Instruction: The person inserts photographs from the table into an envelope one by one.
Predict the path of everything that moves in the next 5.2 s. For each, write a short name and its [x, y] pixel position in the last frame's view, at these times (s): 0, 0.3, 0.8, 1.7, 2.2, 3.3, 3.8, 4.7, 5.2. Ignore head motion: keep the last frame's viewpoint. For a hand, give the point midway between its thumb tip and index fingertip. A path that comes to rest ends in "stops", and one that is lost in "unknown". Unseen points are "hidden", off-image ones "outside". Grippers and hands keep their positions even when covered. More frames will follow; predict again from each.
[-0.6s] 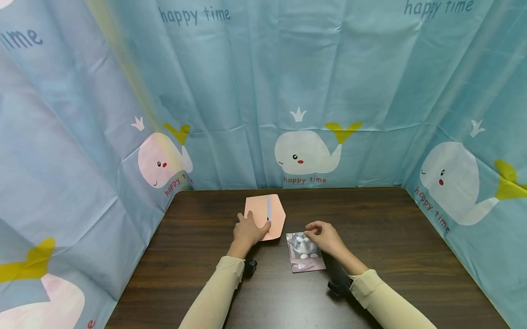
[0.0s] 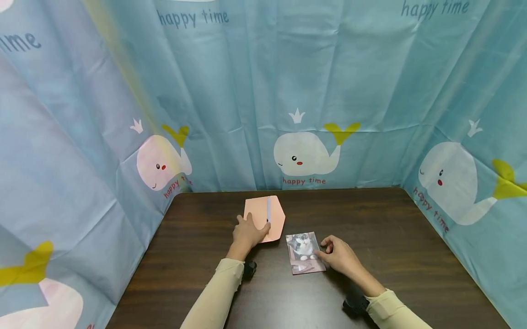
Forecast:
husky puppy photograph: [305, 253] [305, 253] [304, 254] [307, 239] [304, 221] [287, 208] [281, 209] [275, 210] [272, 210]
right hand: [314, 252] [313, 257] [312, 259] [316, 237] [312, 221] [294, 208] [289, 208] [279, 211] [273, 211]

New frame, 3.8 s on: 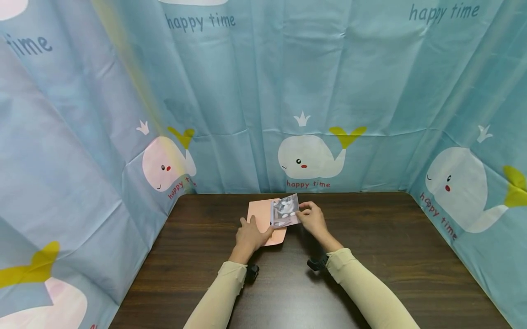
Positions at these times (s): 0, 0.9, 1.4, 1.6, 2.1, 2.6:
husky puppy photograph: [285, 212] [279, 213] [276, 213] stops
right hand: [293, 211] [283, 213] [277, 214] [275, 215] [272, 216] [269, 218]

